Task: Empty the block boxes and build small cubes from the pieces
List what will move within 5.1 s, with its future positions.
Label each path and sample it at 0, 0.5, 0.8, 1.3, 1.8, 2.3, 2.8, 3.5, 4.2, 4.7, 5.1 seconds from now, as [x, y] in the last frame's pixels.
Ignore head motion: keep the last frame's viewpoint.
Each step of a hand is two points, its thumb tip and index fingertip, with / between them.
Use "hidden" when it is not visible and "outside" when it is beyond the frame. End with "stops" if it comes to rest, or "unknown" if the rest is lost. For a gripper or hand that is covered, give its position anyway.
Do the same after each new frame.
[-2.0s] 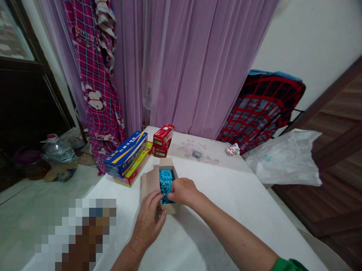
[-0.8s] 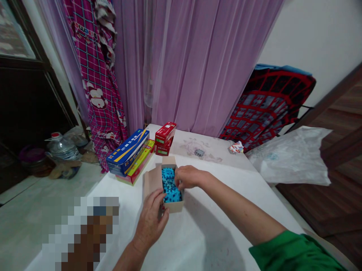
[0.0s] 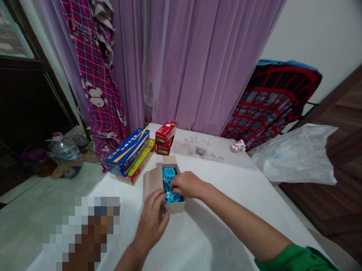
pile of blue building pieces: [171, 186] [171, 186] [170, 186] [172, 187] [171, 187] [173, 185] [173, 185] [173, 184] [175, 187] [178, 186] [174, 190]
left hand: [165, 208]/[167, 195] [165, 208]/[167, 195] [165, 207]/[167, 195] [164, 208]/[167, 195] [164, 208]/[167, 195] [164, 208]/[166, 195] [165, 209]/[167, 197] [159, 209]/[161, 197] [146, 195]/[154, 185] [162, 202]/[167, 194] [151, 195]/[154, 184]
right hand: [175, 191]/[173, 190] [175, 192]/[175, 191] [175, 194]/[175, 191] [174, 190]/[173, 189] [172, 191]/[168, 183] [178, 180]/[175, 181] [174, 159]/[172, 155] [178, 163]/[176, 161] [194, 165]/[188, 164] [191, 168]/[189, 167] [189, 186]/[189, 187]

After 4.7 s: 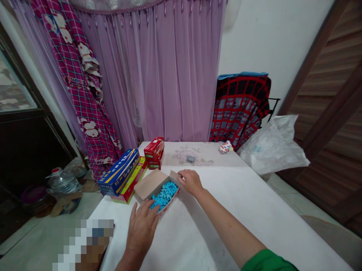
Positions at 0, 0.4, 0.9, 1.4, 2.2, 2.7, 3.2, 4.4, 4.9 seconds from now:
left hand: [154, 215]/[158, 207] [143, 210]/[145, 199] [144, 209]/[144, 200] [149, 206]/[150, 204] [143, 183]/[144, 178] [147, 187]/[150, 182] [149, 202]/[153, 191] [157, 206]/[158, 183] [161, 197]/[161, 179]
right hand: [179, 177]/[178, 177] [177, 195]/[178, 195] [182, 195]/[179, 196] [182, 195]/[179, 194] [175, 171]/[174, 171] [178, 185]/[176, 184] [180, 196]/[174, 193] [182, 196]/[177, 189] [200, 190]/[196, 186]

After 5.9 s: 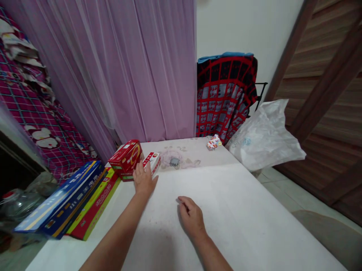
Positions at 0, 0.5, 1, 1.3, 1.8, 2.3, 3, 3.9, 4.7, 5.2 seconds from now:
white and red cardboard box: [152, 163] [148, 168] [148, 168] [148, 168] [147, 171] [148, 173] [161, 215] [166, 228] [167, 227] [169, 230]
left hand: [154, 176]/[147, 164] [143, 232]/[145, 217] [134, 228]/[137, 218] [126, 223]/[129, 213] [128, 222]/[131, 215] [129, 223]/[132, 216] [131, 223]/[133, 214] [147, 236]/[148, 225] [153, 232]/[152, 212] [152, 232]/[156, 219]
right hand: [182, 205]/[177, 199] [182, 205]/[178, 203] [180, 208]/[178, 206] [173, 195]/[170, 190] [155, 165]/[143, 161] [158, 172]/[147, 164] [167, 226]/[166, 200] [189, 232]/[183, 216] [186, 229]/[184, 219] [187, 225]/[183, 222]

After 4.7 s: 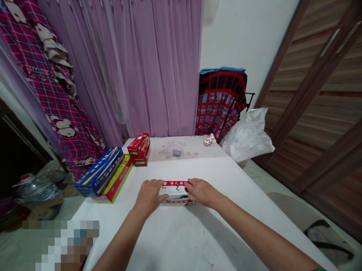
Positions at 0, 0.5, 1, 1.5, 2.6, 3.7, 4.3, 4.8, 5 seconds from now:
white and red cardboard box: [175, 192] [177, 193] [177, 193] [177, 192] [177, 189] [178, 188] [176, 189] [177, 194] [175, 177]
pile of blue building pieces: hidden hidden hidden [178, 193] [178, 193] [178, 193] [176, 193] [177, 194] [176, 179]
left hand: [166, 195]/[164, 184] [165, 195]/[167, 188] [164, 196]/[167, 188] [157, 182]/[160, 180] [169, 187]/[164, 179] [166, 189]/[164, 176] [157, 186]/[160, 181] [161, 179]/[162, 184] [159, 172]/[161, 174]
right hand: [189, 194]/[187, 189] [190, 191]/[186, 191] [195, 192]/[191, 189] [194, 177]/[192, 181] [184, 189]/[188, 180] [200, 187]/[191, 178] [193, 184]/[187, 181] [193, 184]/[188, 184] [192, 172]/[186, 169]

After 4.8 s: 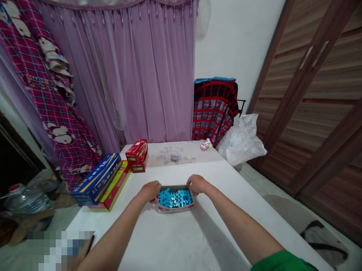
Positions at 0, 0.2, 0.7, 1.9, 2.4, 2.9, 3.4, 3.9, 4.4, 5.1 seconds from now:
white and red cardboard box: [175, 199] [173, 182] [177, 178] [187, 171] [194, 148] [187, 149] stops
pile of blue building pieces: [175, 199] [174, 184] [178, 194] [181, 197] [181, 197] [176, 206] [183, 206] stops
long red cardboard box: [137, 151] [137, 151] [137, 151] [137, 151] [137, 151] [137, 151] [137, 151] [138, 150] [138, 151] [144, 150]
left hand: [159, 184]/[161, 190] [158, 177]/[159, 179] [162, 188]/[163, 183] [170, 173]/[171, 171] [162, 190]/[162, 184] [167, 212]/[172, 204] [166, 195]/[169, 190] [137, 155]/[126, 153] [137, 154]/[126, 153] [142, 153]/[138, 149]
right hand: [191, 189]/[186, 189] [189, 177]/[184, 174] [191, 177]/[190, 181] [203, 169]/[201, 169] [208, 153]/[206, 154] [180, 208]/[174, 196] [190, 187]/[188, 183] [198, 183]/[195, 185] stops

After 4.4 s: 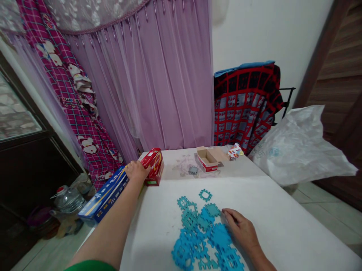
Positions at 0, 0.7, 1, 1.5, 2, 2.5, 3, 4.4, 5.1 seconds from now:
long red cardboard box: [150, 163] [156, 163] [178, 200] [182, 217] [185, 215] [187, 221] [189, 218] [194, 233] [195, 228]
left hand: [149, 166]/[138, 166] [153, 167]/[149, 162] [162, 213]/[162, 201] [163, 230]/[165, 217] [167, 229]/[170, 215] [172, 230]/[171, 219] [174, 226]/[171, 219] [172, 233]/[173, 228] [175, 232]/[175, 229]
right hand: [225, 213]/[221, 212] [224, 212]/[220, 212] [225, 210]/[220, 208] [201, 209]/[193, 206] [206, 222]/[197, 206] [204, 212]/[201, 209] [211, 219]/[207, 205] [219, 225]/[221, 228] [214, 226]/[205, 202]

